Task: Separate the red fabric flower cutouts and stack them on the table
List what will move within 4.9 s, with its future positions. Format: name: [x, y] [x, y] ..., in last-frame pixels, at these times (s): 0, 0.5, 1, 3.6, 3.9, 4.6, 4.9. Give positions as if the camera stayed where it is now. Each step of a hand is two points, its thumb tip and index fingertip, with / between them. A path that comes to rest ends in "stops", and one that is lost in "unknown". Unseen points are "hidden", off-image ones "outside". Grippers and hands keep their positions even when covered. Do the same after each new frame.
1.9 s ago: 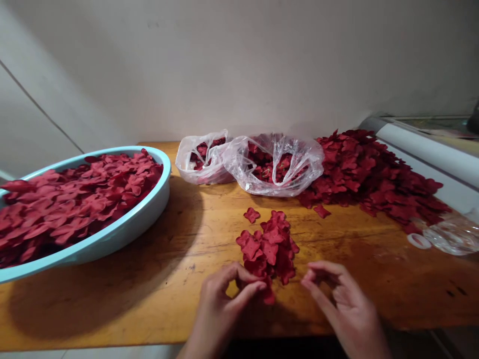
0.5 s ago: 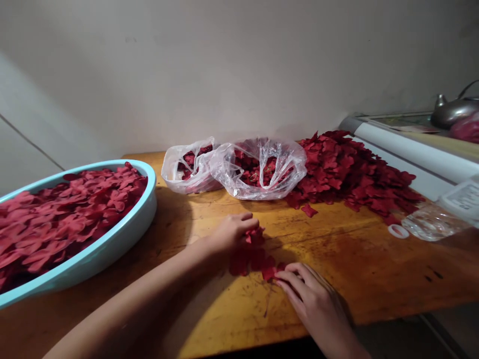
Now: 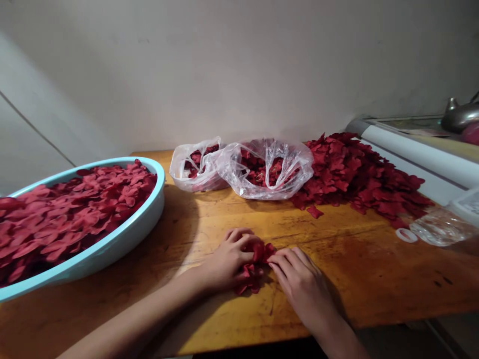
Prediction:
bunch of loose red fabric flowers: [255, 267] [258, 267] [264, 274] hidden hidden hidden hidden
clear plastic bottle: [455, 218] [455, 218] [455, 218] [455, 218] [454, 230] [450, 258] [437, 262]
left hand: [259, 279]/[262, 266] [267, 287]/[270, 274] [278, 289]/[262, 281] [363, 137]/[362, 139] [336, 251]/[329, 253] [298, 296]/[301, 306] [296, 292]/[295, 301]
right hand: [277, 266]/[269, 264] [282, 271]/[267, 261] [313, 273]/[301, 264] [464, 238]/outside unknown

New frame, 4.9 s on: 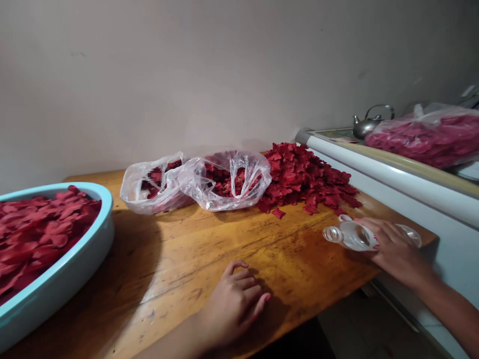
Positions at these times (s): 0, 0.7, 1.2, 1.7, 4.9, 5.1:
clear plastic bottle: [369, 236] [367, 238] [367, 238] [370, 238] [393, 190] [393, 190]
pressed stack of red fabric flower cutouts: hidden hidden hidden hidden [132, 186] [196, 204]
left hand: [266, 295]/[267, 305] [266, 295]/[266, 306] [266, 294]/[264, 308] [265, 292]/[268, 304] [139, 183]/[143, 177] [195, 200]/[199, 198]

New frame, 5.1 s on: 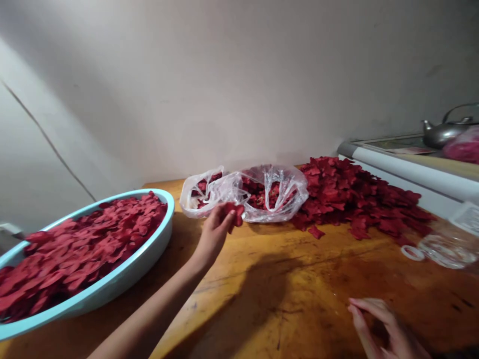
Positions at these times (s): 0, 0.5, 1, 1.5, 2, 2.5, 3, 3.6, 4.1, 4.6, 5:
pressed stack of red fabric flower cutouts: [234, 213] [345, 258] [348, 267] [343, 266] [345, 295] [327, 268] [269, 306] [263, 305] [254, 300] [259, 305] [257, 305]
left hand: [234, 210]/[237, 208] [350, 269]/[342, 262] [350, 279]/[347, 273] [347, 268]/[340, 265] [345, 303]/[344, 300] [325, 267]/[329, 270] [271, 301]/[267, 300] [271, 300]/[267, 318] [262, 294]/[260, 315] [267, 299]/[270, 314] [269, 297]/[264, 315]
right hand: [356, 311]/[352, 306] [404, 347]/[402, 345] [411, 350]/[409, 345] [420, 354]/[422, 347] [423, 357]/[426, 352] [364, 308]/[359, 291] [271, 317]/[285, 310] [278, 308]/[278, 302] [289, 292]/[305, 299] [272, 298]/[275, 311] [276, 298]/[277, 307]

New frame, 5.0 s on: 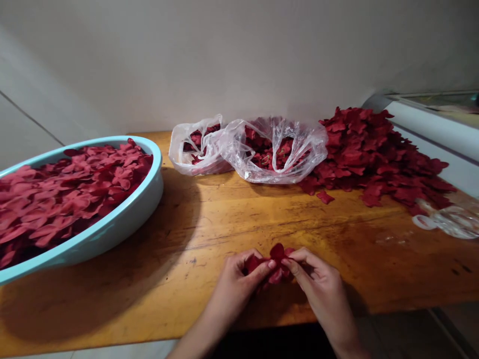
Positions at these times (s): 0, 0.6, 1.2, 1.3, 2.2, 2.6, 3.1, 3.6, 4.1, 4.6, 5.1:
pressed stack of red fabric flower cutouts: [262, 267] [250, 262] [240, 255] [238, 255] [213, 263] [218, 257] [220, 261] [229, 256] [232, 249] [228, 243] [211, 241]
small bunch of red fabric flower cutouts: hidden hidden [299, 253] [296, 253] [301, 257] [309, 256] [252, 256] [276, 246] [330, 170] [265, 234] [256, 243]
left hand: [277, 261]/[270, 276] [273, 256]/[262, 268] [255, 244]/[252, 258] [255, 249]/[253, 256] [221, 249]/[222, 246] [222, 253]/[222, 238] [208, 259]/[221, 235] [219, 252]/[227, 232] [223, 246]/[228, 231] [223, 243]/[222, 220] [206, 243]/[205, 218]
right hand: [284, 261]/[283, 268] [290, 254]/[284, 250] [300, 248]/[300, 234] [310, 248]/[310, 236] [282, 247]/[276, 248] [301, 256]/[300, 242] [267, 259]/[264, 262] [276, 240]/[271, 227] [333, 165]/[330, 165] [273, 249]/[264, 229] [272, 261]/[264, 243]

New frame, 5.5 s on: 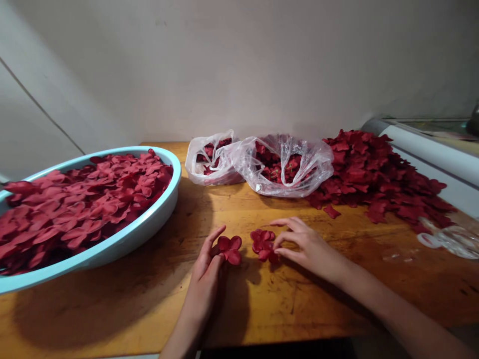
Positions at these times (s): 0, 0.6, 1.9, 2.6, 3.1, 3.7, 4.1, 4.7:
pressed stack of red fabric flower cutouts: [228, 249] [244, 262] [256, 275] [254, 280] [249, 279] [248, 281] [248, 282] [251, 280]
small bunch of red fabric flower cutouts: [264, 245] [195, 177] hidden hidden hidden hidden hidden hidden
left hand: [226, 251]/[222, 228] [243, 262]/[245, 247] [262, 266]/[257, 287] [261, 273]/[251, 286] [257, 268]/[252, 289] [258, 270]/[250, 287] [257, 270]/[251, 290] [258, 270]/[257, 286]
right hand: [276, 252]/[276, 253] [202, 183]/[202, 173] [281, 267]/[280, 262] [262, 283]/[261, 274] [272, 272]/[272, 260] [268, 276]/[269, 268] [277, 266]/[280, 258] [276, 267]/[280, 269]

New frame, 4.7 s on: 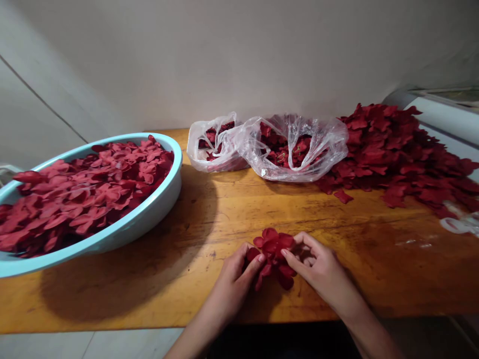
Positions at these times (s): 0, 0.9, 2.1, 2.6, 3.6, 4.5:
pressed stack of red fabric flower cutouts: [257, 264] [258, 261] [258, 261] [256, 267] [243, 269] [241, 266]
left hand: [264, 255]/[263, 270] [264, 254]/[257, 276] [261, 250]/[263, 238] [267, 256]/[254, 268] [258, 247]/[248, 264] [252, 247]/[242, 264]
right hand: [283, 252]/[287, 254] [270, 260]/[273, 269] [277, 248]/[277, 248] [269, 264]/[270, 264] [283, 251]/[280, 246] [289, 243]/[287, 242]

